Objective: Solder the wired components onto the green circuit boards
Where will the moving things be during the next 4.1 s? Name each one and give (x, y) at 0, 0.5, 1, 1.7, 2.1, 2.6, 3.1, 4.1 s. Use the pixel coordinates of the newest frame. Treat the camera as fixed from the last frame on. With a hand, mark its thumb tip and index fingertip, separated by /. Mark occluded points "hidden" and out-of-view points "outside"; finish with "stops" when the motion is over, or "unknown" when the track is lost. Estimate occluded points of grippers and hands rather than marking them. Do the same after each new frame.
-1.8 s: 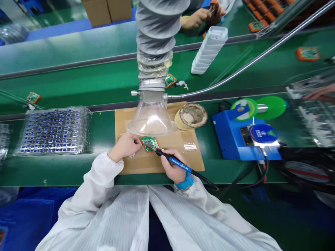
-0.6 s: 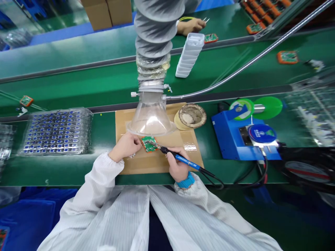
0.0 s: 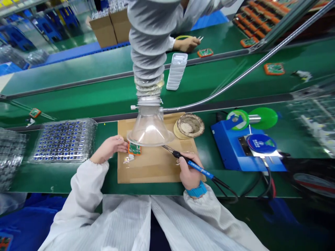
blue soldering iron: (193, 164) (193, 164) (193, 164) (180, 166) (162, 171) (158, 170) (154, 173) (167, 170)
green circuit board in orange case: (135, 147) (54, 114) stops
green circuit board in orange case: hidden hidden hidden (141, 161) (133, 166) (132, 164) (137, 163) (143, 161)
left hand: (126, 141)/(122, 143) (132, 106)/(133, 101) (135, 110)/(136, 108) (135, 166)/(142, 164) (79, 151)/(84, 148) (68, 164)/(69, 162) (78, 163)/(78, 163) (150, 167)/(149, 169)
right hand: (180, 156)/(180, 156) (181, 157)/(179, 156) (181, 157)/(179, 156) (166, 158)/(167, 153) (152, 167)/(152, 157) (150, 166)/(150, 155) (148, 171)/(143, 158) (149, 163)/(153, 155)

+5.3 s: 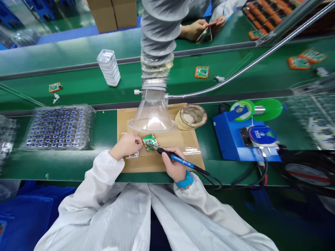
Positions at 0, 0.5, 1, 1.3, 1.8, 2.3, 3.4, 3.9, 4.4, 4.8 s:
blue soldering iron: (178, 159) (177, 161) (177, 161) (178, 162) (177, 162) (211, 157) (193, 161) (195, 158) (195, 159) (186, 158)
green circuit board in orange case: (150, 142) (150, 142) (150, 142) (150, 142) (150, 142) (150, 142) (58, 95) stops
green circuit board in orange case: (202, 72) (202, 72) (202, 72) (202, 72) (202, 72) (202, 72) hidden hidden hidden (142, 139)
left hand: (140, 144)/(138, 150) (140, 143)/(138, 150) (140, 144)/(139, 150) (140, 144)/(139, 150) (140, 144)/(139, 149) (140, 144)/(137, 149) (110, 95)/(106, 90) unknown
right hand: (162, 153)/(163, 151) (161, 154)/(162, 152) (161, 154)/(162, 153) (162, 154)/(163, 153) (161, 155)/(162, 153) (195, 146)/(196, 144) (179, 149)/(180, 145) (182, 148)/(182, 144) (182, 148)/(182, 144) (174, 147)/(175, 142)

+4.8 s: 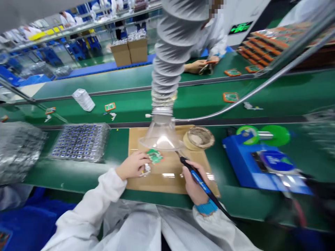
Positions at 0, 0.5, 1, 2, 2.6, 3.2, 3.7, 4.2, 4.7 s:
blue soldering iron: (198, 179) (171, 175) (172, 175) (168, 171) (167, 170) (184, 175) (192, 178) (187, 179) (185, 180)
green circuit board in orange case: (154, 155) (150, 165) (151, 171) (149, 169) (148, 165) (156, 164) (154, 159) (154, 157) (155, 156)
left hand: (143, 166)/(152, 164) (101, 157)/(106, 154) (83, 156)/(85, 157) (151, 164)/(149, 164) (151, 166)/(151, 167) (150, 160)/(148, 165) stops
right hand: (186, 167)/(186, 162) (161, 168)/(162, 160) (161, 170)/(161, 160) (154, 165)/(157, 157) (152, 164)/(156, 157) (168, 165)/(170, 159) (173, 169)/(173, 169) (169, 170)/(170, 169) (169, 171)/(170, 170)

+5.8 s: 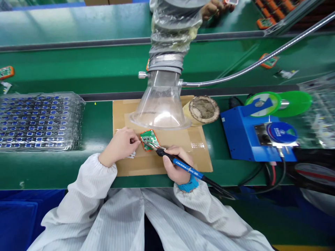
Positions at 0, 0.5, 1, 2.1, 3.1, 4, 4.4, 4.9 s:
blue soldering iron: (183, 165) (183, 164) (183, 165) (181, 167) (222, 162) (205, 164) (206, 167) (198, 162)
green circuit board in orange case: (149, 140) (149, 140) (149, 140) (149, 140) (149, 139) (117, 69) stops
green circuit board in orange case: (229, 64) (229, 64) (229, 64) (229, 64) (229, 64) (101, 60) (99, 71) (133, 151)
small blue wired component: (132, 140) (132, 140) (132, 141) (133, 140) (133, 141) (107, 78) stops
left hand: (137, 141)/(135, 147) (138, 141)/(135, 146) (137, 142)/(135, 147) (137, 141)/(135, 146) (135, 144)/(135, 148) (110, 71)/(107, 71) (103, 74)/(101, 77) (128, 137)/(130, 139)
right hand: (164, 156)/(165, 155) (165, 156)/(166, 154) (165, 156)/(167, 155) (162, 157)/(164, 155) (204, 144)/(213, 138) (185, 150)/(189, 145) (186, 152)/(190, 147) (179, 150)/(180, 143)

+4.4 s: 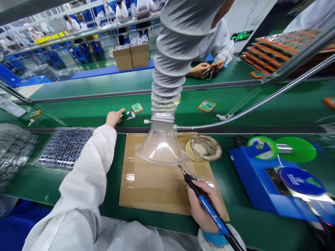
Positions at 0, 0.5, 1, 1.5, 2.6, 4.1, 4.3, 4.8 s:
blue soldering iron: (209, 208) (202, 202) (164, 205) (157, 206) (173, 202) (181, 204) stops
green circuit board in orange case: (121, 115) (137, 176) (141, 181) (144, 181) (148, 181) (153, 172) stops
left hand: (124, 114)/(122, 116) (136, 166)/(138, 167) (73, 160)/(75, 158) (75, 159)/(75, 159) (151, 191)/(150, 194) (142, 170)/(140, 175) stops
right hand: (189, 188)/(192, 183) (182, 186)/(184, 179) (152, 196)/(154, 181) (151, 196)/(148, 183) (153, 190)/(159, 181) (163, 190)/(164, 188) stops

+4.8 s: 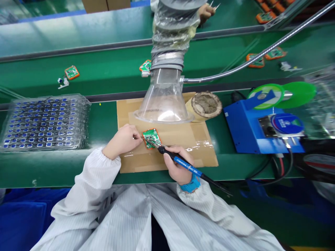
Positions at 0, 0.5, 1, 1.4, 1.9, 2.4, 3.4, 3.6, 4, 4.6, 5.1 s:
blue soldering iron: (182, 162) (189, 164) (228, 158) (223, 160) (218, 157) (218, 159) (169, 160) (169, 162) (173, 161) (174, 157) (176, 157)
green circuit board in orange case: (151, 138) (151, 139) (151, 138) (130, 125) (78, 68) stops
green circuit board in orange case: (146, 67) (146, 67) (146, 67) (146, 67) (125, 65) (118, 96) (143, 153) (145, 155) (147, 156) (149, 161) (157, 153)
small blue wired component: hidden hidden hidden hidden hidden hidden (51, 134) (62, 136) (96, 144) (119, 147) (133, 149)
left hand: (140, 139)/(137, 144) (139, 139)/(137, 144) (140, 141)/(137, 146) (125, 115)/(120, 117) (132, 77)/(127, 79) (116, 104)/(112, 105) (54, 135)/(57, 135) (53, 135)/(55, 135) (92, 142)/(91, 143) (151, 158)/(149, 162) (143, 146)/(142, 152)
right hand: (164, 154)/(165, 152) (168, 153)/(168, 151) (208, 144)/(208, 142) (200, 144)/(201, 143) (197, 144)/(198, 142) (197, 147)/(197, 145) (156, 154)/(154, 143) (156, 153)/(154, 142) (159, 154)/(158, 142) (151, 155)/(154, 143) (157, 149)/(160, 141)

